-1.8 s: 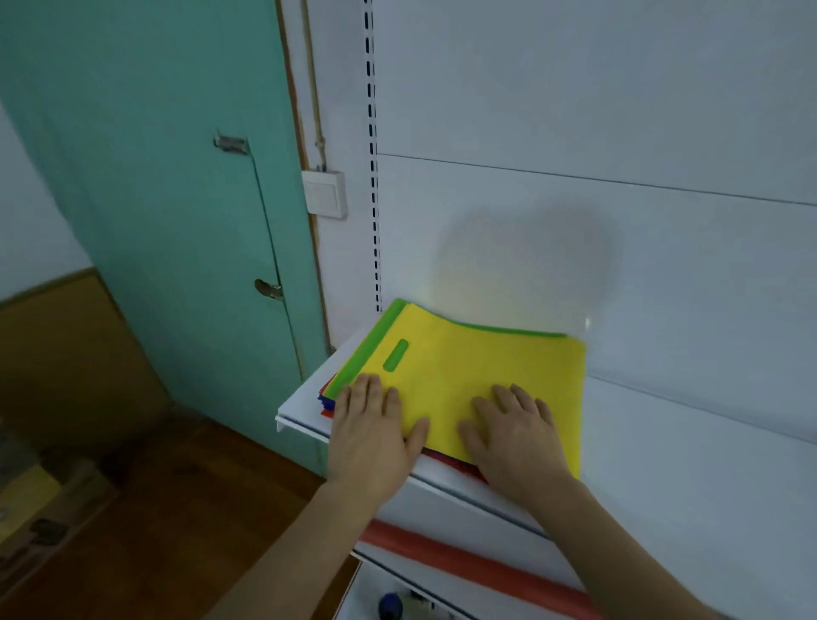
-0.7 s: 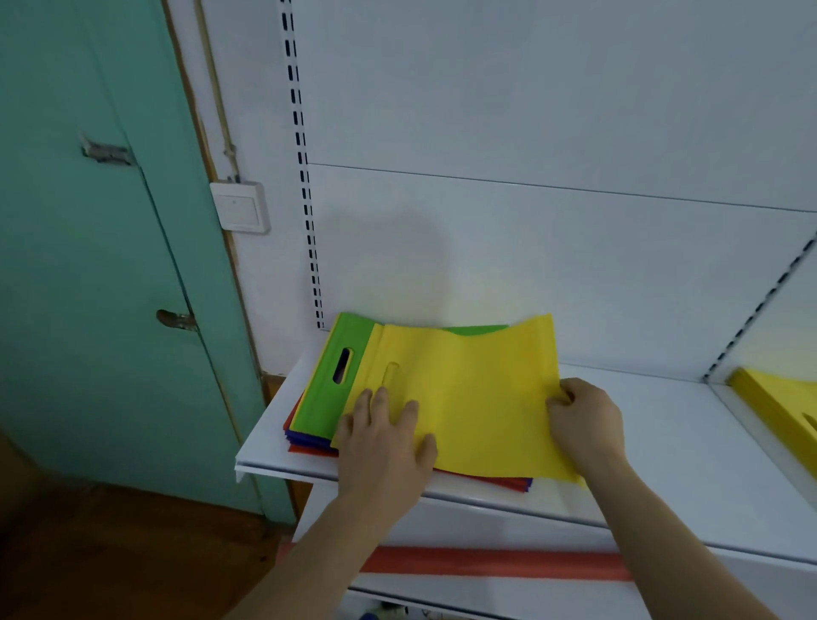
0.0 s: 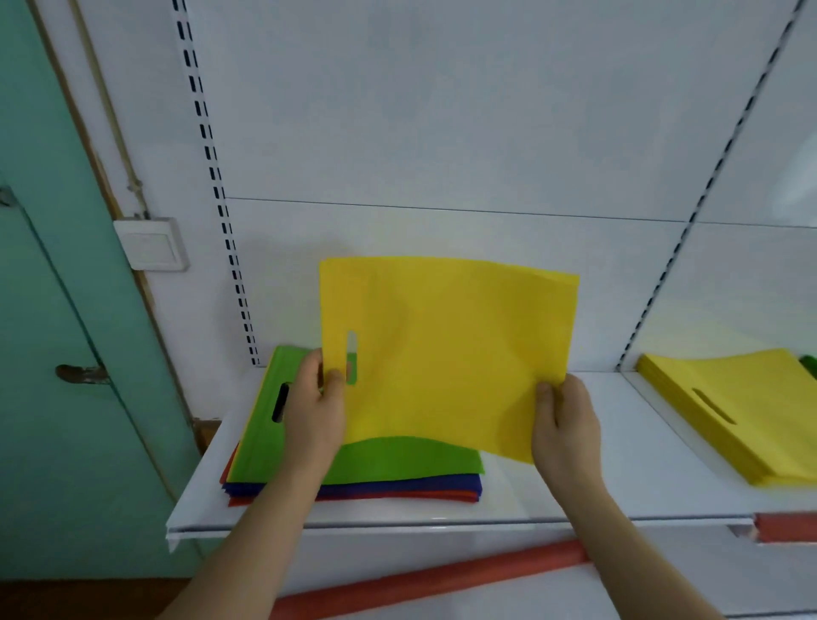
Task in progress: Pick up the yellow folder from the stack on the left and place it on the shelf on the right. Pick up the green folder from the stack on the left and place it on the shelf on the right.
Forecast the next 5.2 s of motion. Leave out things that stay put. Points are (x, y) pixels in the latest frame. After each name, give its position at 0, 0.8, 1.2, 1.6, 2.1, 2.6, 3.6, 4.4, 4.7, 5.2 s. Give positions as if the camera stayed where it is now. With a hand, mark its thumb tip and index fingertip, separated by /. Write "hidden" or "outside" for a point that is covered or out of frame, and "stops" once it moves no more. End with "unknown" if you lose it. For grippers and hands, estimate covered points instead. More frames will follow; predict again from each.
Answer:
yellow folder with cut-out handle: (447, 352) (606, 396) (776, 470) (776, 445) (688, 412) (660, 410) (667, 380) stops
green folder with cut-out handle: (357, 454) (357, 454) (357, 454) (357, 454) (357, 454) (357, 454) (357, 454) (357, 454) (389, 407) (381, 412)
left hand: (337, 369)/(345, 360) (500, 412)/(504, 377) (726, 476)/(736, 453) (763, 453)/(761, 427) (721, 429)/(695, 407) (713, 428)/(680, 421) (665, 471)/(618, 445) (396, 500)/(350, 480) (338, 459)/(288, 441) (348, 456)/(322, 444)
right hand: (549, 389)/(546, 407) (800, 484)/(810, 480) outside outside outside outside (780, 455)/(747, 414) (477, 467)/(473, 426) (408, 447)/(407, 409) (442, 440)/(461, 438)

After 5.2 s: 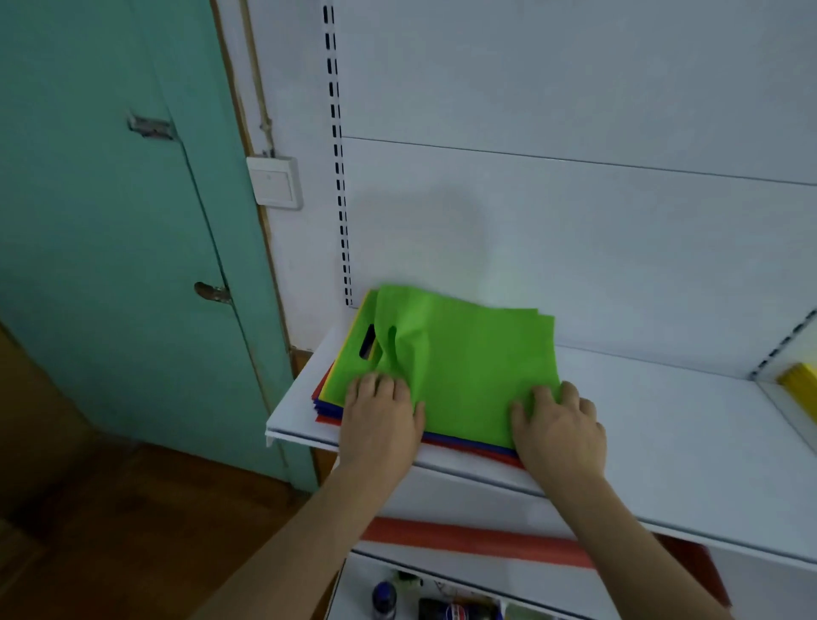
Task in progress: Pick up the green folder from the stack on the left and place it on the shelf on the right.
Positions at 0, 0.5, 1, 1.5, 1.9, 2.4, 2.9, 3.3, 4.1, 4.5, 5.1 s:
green folder with cut-out handle: (462, 367) (473, 370) (487, 363) (525, 335) (549, 318) (776, 435) outside outside outside outside outside
left hand: (423, 403)/(400, 388) (420, 404)/(407, 377) (443, 379)/(402, 350) (420, 326)/(419, 314) (423, 338)/(434, 342) (586, 397)/(593, 397) outside outside outside outside outside
right hand: (520, 409)/(539, 413) (541, 410)/(569, 378) (587, 394)/(587, 401) (648, 383)/(666, 380) (626, 423)/(625, 433) outside outside unknown

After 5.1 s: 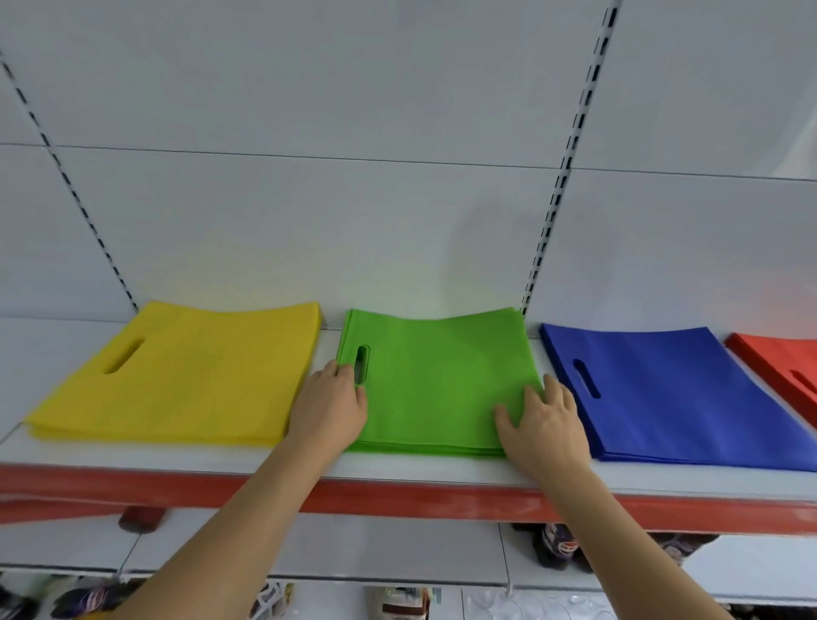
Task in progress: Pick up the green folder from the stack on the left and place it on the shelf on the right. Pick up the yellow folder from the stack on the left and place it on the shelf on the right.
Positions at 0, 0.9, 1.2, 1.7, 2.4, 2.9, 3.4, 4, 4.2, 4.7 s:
green folder with cut-out handle: (437, 381) outside stops
left hand: (359, 386)/(347, 371) outside outside outside outside outside outside outside outside outside
right hand: (501, 409)/(530, 396) (97, 463)/(166, 410) outside outside outside outside outside outside outside outside

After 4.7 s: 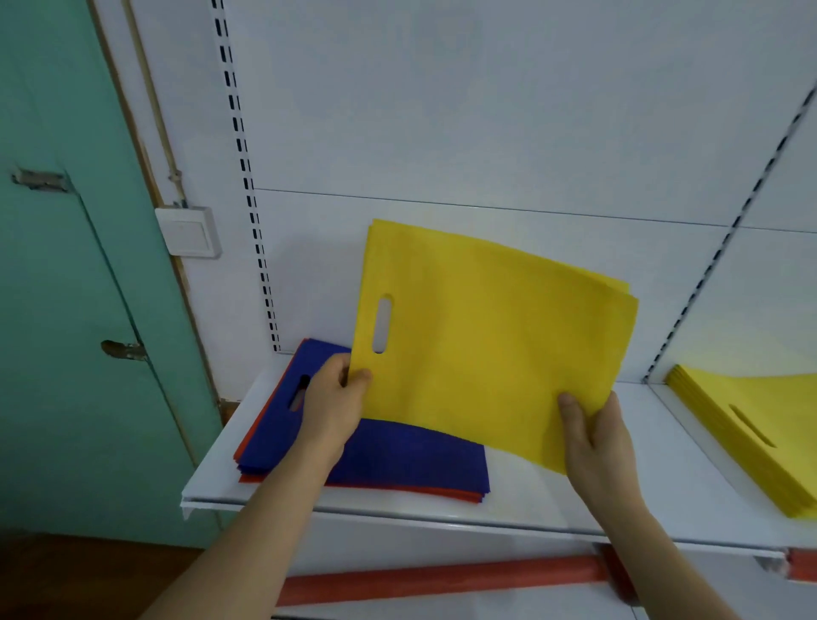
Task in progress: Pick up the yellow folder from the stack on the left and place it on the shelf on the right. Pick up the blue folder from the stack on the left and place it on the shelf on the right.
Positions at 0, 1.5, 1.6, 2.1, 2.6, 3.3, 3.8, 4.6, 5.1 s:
yellow folder with cut-out handle: (489, 339) outside outside (789, 430) (712, 434) (704, 429) (704, 397) stops
left hand: (365, 376)/(370, 369) (812, 509)/outside (809, 492)/outside (766, 436)/(748, 410) (736, 442)/(705, 426) (780, 455)/(713, 426) (692, 504)/(631, 472) (404, 530)/(361, 500) (334, 437)/(292, 413)
right hand: (569, 401)/(577, 408) outside outside outside outside outside outside/(784, 466) (503, 500)/(502, 448) (413, 434)/(426, 396)

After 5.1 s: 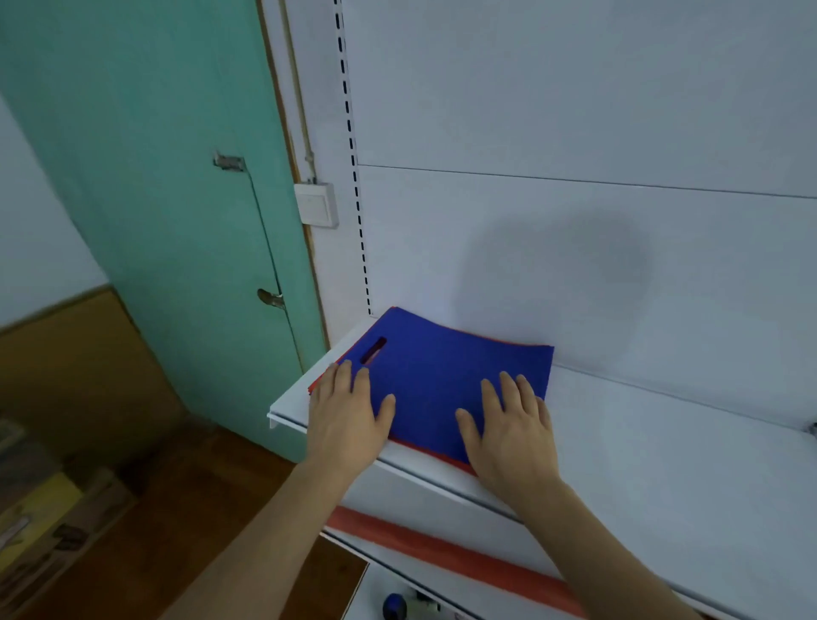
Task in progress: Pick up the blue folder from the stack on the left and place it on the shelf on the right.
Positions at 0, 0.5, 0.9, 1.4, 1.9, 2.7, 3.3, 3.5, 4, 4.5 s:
blue folder with cut-out handle: (440, 380) (442, 386) (456, 392) (468, 390) (475, 355) (565, 361) outside hidden hidden hidden
left hand: (391, 395)/(363, 367) (388, 394)/(356, 361) (392, 399)/(392, 373) (412, 404)/(410, 355) (381, 357)/(379, 318) (443, 347)/(454, 346) outside outside unknown
right hand: (464, 411)/(489, 379) (467, 419)/(500, 405) (487, 426)/(508, 419) (511, 421)/(558, 410) (578, 405)/(572, 400) (688, 494)/(733, 475) unknown

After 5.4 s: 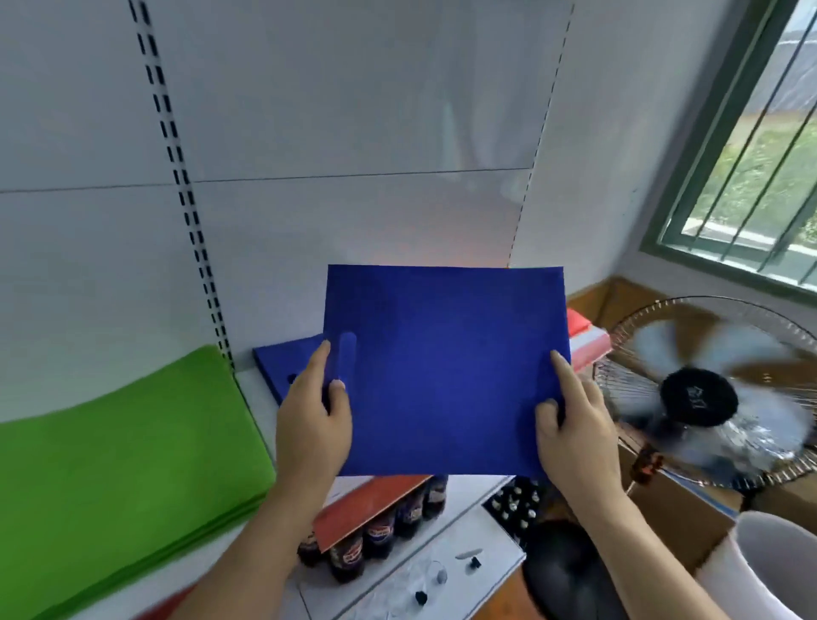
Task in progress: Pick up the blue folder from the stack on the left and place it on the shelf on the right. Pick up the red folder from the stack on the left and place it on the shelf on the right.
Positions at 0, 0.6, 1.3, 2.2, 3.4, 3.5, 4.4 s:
blue folder with cut-out handle: (444, 371) (392, 361) (393, 365) (366, 390) hidden hidden hidden
left hand: (335, 383)/(324, 345) (300, 398)/(283, 378) (309, 403)/(290, 411) outside unknown
right hand: (550, 404)/(559, 357) (456, 353)/(445, 331) (439, 366)/(439, 357) (114, 613)/(103, 527) unknown

